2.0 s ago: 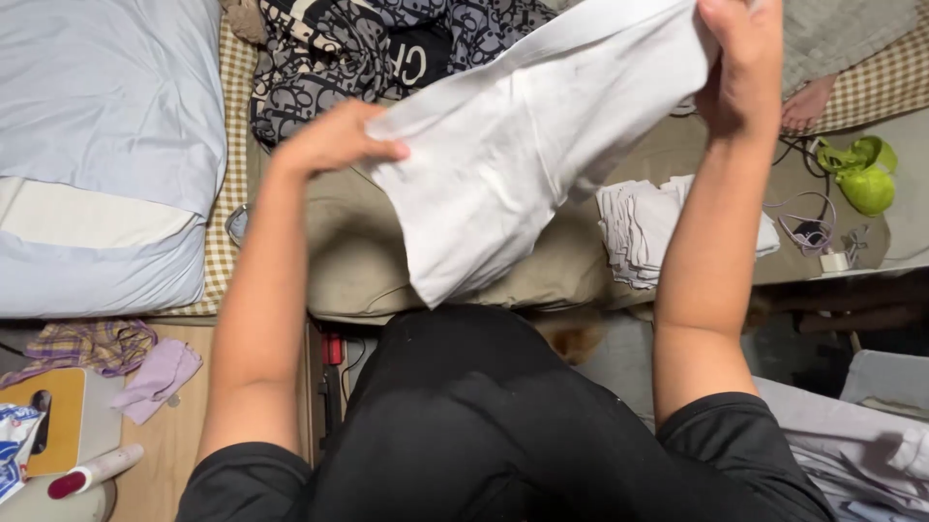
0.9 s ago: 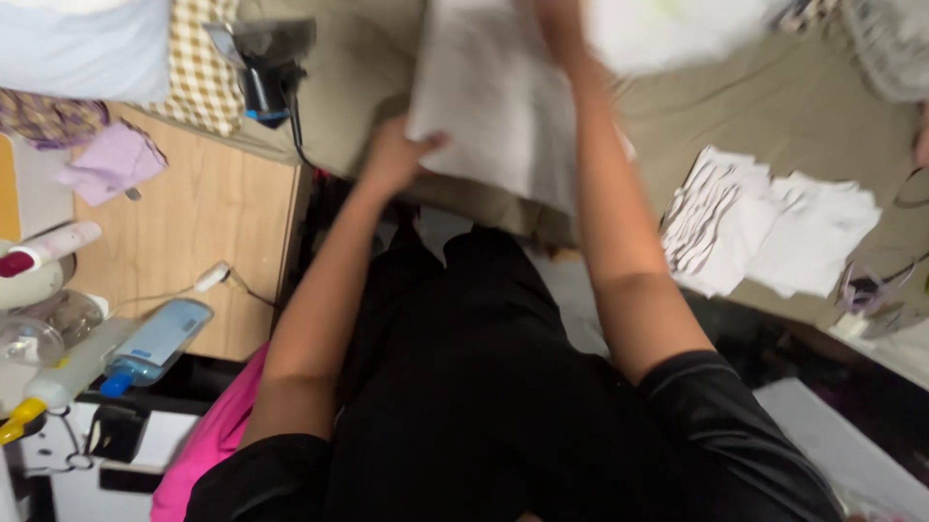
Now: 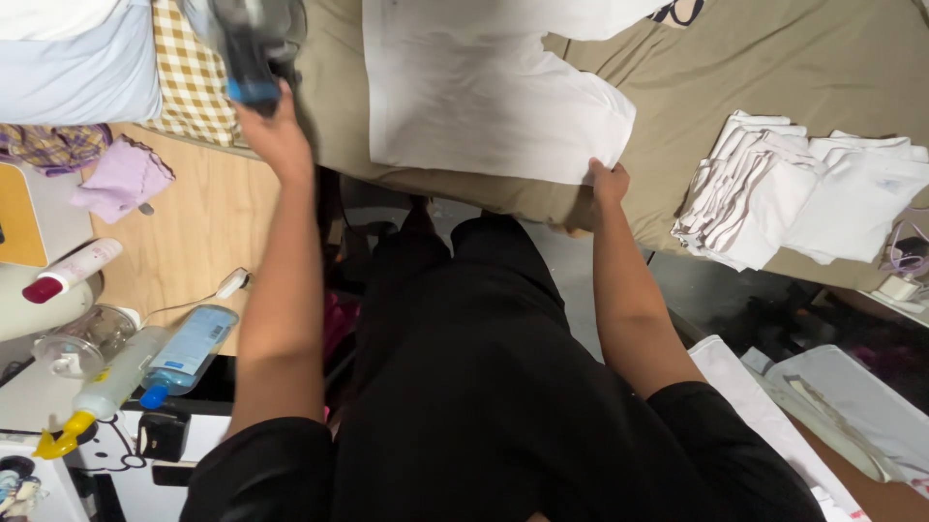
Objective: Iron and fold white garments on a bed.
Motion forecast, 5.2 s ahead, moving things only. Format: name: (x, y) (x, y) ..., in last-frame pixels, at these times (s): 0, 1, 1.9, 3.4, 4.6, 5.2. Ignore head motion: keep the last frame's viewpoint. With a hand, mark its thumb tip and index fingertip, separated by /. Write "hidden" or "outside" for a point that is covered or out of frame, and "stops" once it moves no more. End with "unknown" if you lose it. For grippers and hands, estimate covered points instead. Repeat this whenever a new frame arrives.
white shorts: (486, 73) (528, 85) stops
black and blue iron: (254, 51) (398, 95) (441, 156) (478, 126) (531, 125) (520, 149)
left hand: (285, 79)/(249, 72) (441, 93)/(411, 64) (465, 164)/(457, 149) (501, 156)/(495, 134) (566, 152)/(558, 130) (543, 176)/(546, 168)
right hand: (595, 156)/(606, 156) (594, 165)/(607, 157) (576, 175)/(584, 165) (605, 126)/(594, 127) (643, 143)/(622, 142) (644, 156)/(632, 152)

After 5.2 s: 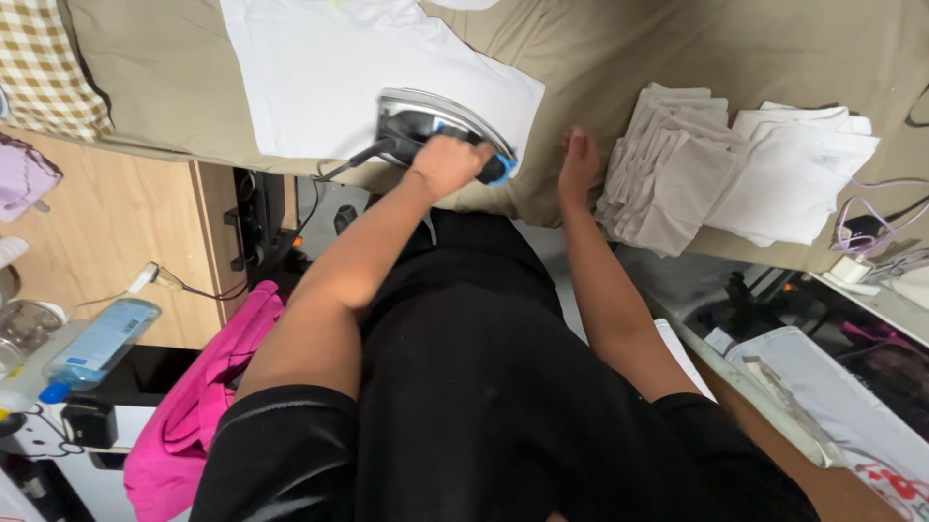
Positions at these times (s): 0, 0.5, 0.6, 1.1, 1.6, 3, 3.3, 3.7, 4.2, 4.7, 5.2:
white shorts: (363, 58) (363, 58) (363, 58) (363, 58) (363, 58) (327, 161) (539, 441) outside outside outside outside
black and blue iron: (443, 135) (311, 91) (304, 96) (226, 117) outside outside stops
left hand: (474, 160)/(476, 151) (375, 89)/(337, 68) (367, 88)/(328, 71) (282, 85)/(240, 88) (83, 114)/(31, 121) (305, 175)/(262, 137) (405, 137)/(412, 72) (623, 366)/(709, 345) (592, 305)/(615, 262) outside outside
right hand: (579, 128)/(570, 125) (461, 172)/(445, 124) (458, 176)/(442, 128) (463, 169)/(441, 127) (332, 181)/(297, 160) (390, 112)/(386, 101) outside outside outside outside outside

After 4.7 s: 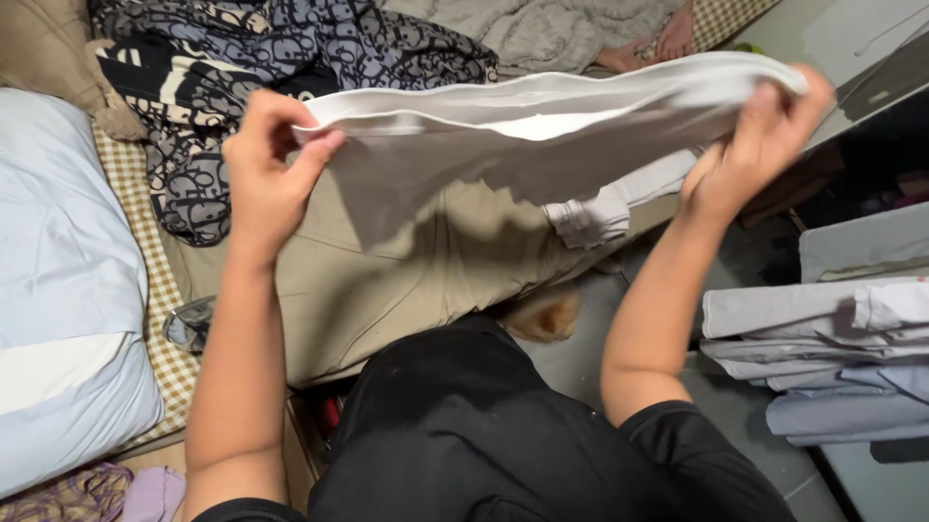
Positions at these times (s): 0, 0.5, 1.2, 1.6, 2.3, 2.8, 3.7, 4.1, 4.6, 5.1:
white shorts: (537, 145) (608, 341) (486, 211) (469, 186) (500, 180) (483, 304) (468, 292) (477, 282) (448, 276) (448, 276)
white boxer shorts: (660, 174) (660, 174) (660, 174) (660, 174) (660, 174) (660, 174) (660, 174) (660, 174) (660, 174) (638, 229)
left hand: (347, 138)/(318, 130) (462, 346)/(443, 291) (450, 122)/(426, 123) (425, 140)/(406, 126) (452, 216)/(438, 203) (467, 414)/(478, 404) (449, 352)/(426, 345) (460, 348)/(447, 337) (486, 331)/(493, 306) (491, 330)/(492, 298)
right hand: (775, 92)/(787, 84) (853, 274)/(839, 231) (538, 201)/(488, 175) (524, 193)/(508, 180) (551, 168)/(545, 154) (547, 392)/(538, 384) (505, 341)/(515, 341) (506, 355)/(514, 347) (502, 363)/(496, 332) (661, 294)/(663, 299)

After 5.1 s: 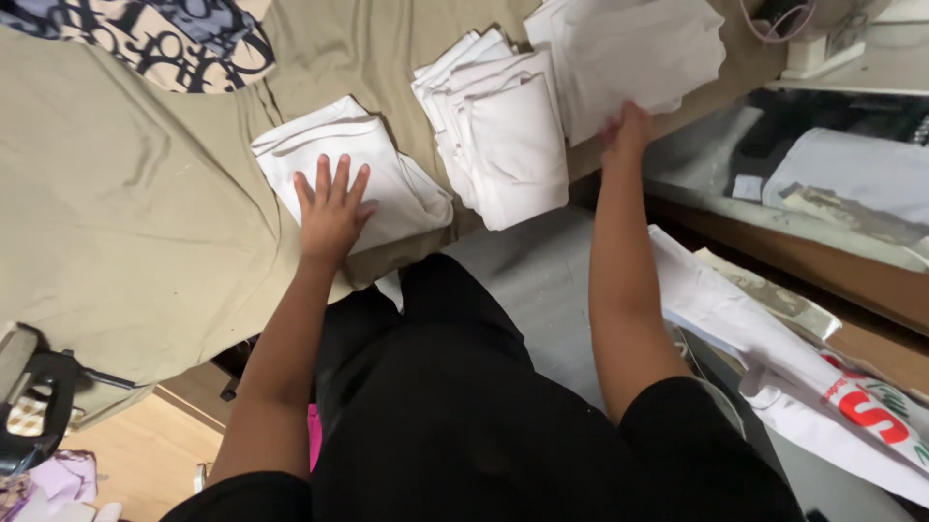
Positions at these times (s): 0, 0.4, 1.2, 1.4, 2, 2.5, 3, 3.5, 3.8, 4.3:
white boxer shorts: (631, 58) (643, 38) (341, 230) (218, 371) outside outside outside outside outside hidden
left hand: (374, 210)/(366, 166) (374, 203)/(348, 158) (228, 273)/(297, 254) (112, 348)/(161, 342) outside outside outside unknown
right hand: (632, 97)/(633, 102) (630, 76)/(630, 78) (385, 251)/(407, 161) (248, 350)/(249, 291) outside outside unknown

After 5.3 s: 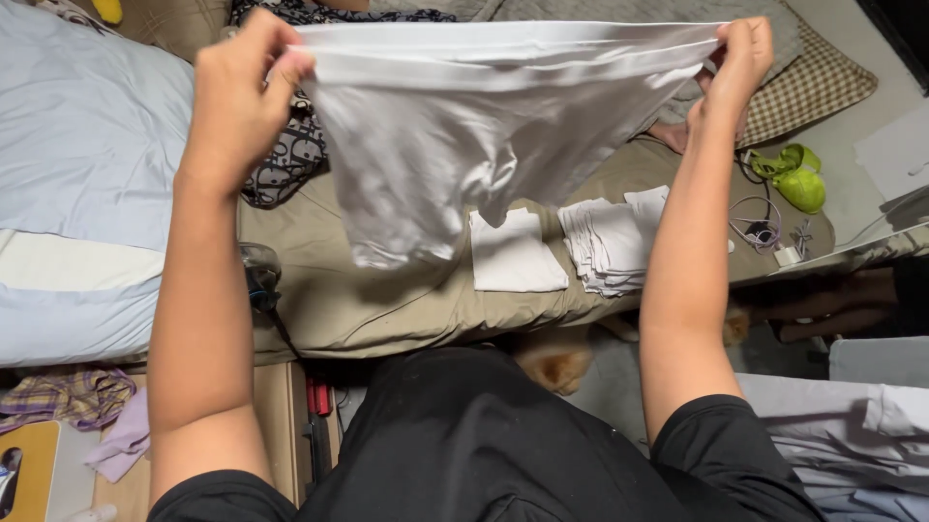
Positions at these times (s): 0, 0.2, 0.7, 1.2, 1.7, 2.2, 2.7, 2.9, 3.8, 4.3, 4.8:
white boxer shorts: (493, 123) (482, 97) (579, 322) (508, 235) (443, 197) (389, 227) (401, 264) (408, 335) (388, 336) (383, 363) (385, 358)
left hand: (304, 54)/(294, 50) (245, 17)/(241, 22) (376, 183)/(321, 168) (527, 84)/(493, 46) (385, 102)/(372, 120) (308, 185)/(297, 179) (346, 336)/(350, 318) (366, 416)/(372, 401) (360, 362)/(349, 366) (347, 374)/(331, 373) (345, 345)/(336, 346)
right hand: (732, 29)/(731, 41) (761, 38)/(753, 41) unknown

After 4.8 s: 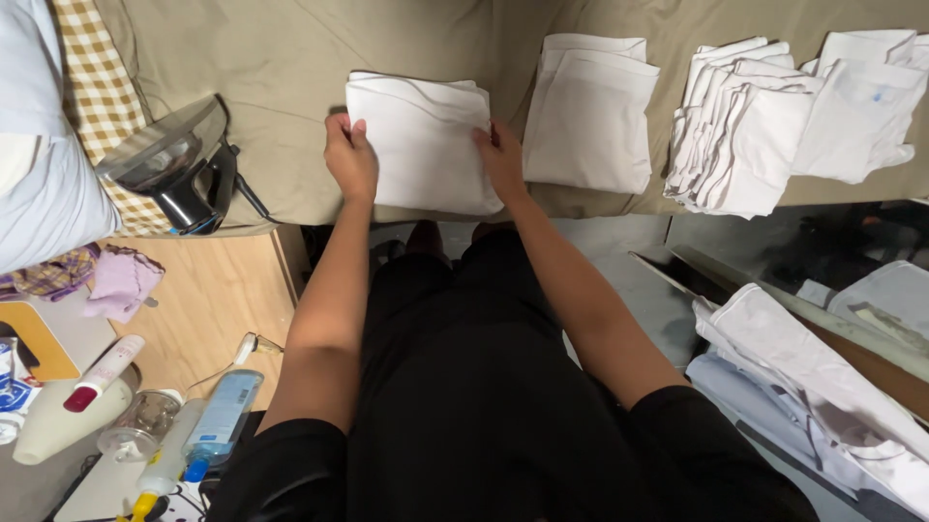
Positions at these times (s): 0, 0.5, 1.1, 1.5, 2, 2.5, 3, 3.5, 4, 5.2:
white boxer shorts: (421, 145) (426, 186) stops
white boxer shorts: (859, 109) (859, 109) (859, 109) outside outside (918, 317) (481, 317) (432, 283) (473, 283) (461, 365)
left hand: (362, 121)/(349, 120) (489, 181)/(482, 158) outside outside (892, 259)/(928, 246) (672, 300)/(678, 281) (496, 416)/(498, 389) outside outside unknown
right hand: (475, 130)/(478, 118) (647, 150)/(654, 143) (819, 225)/(808, 228) (800, 201)/(787, 208) outside outside (501, 452)/(545, 403) outside/(528, 497) outside unknown

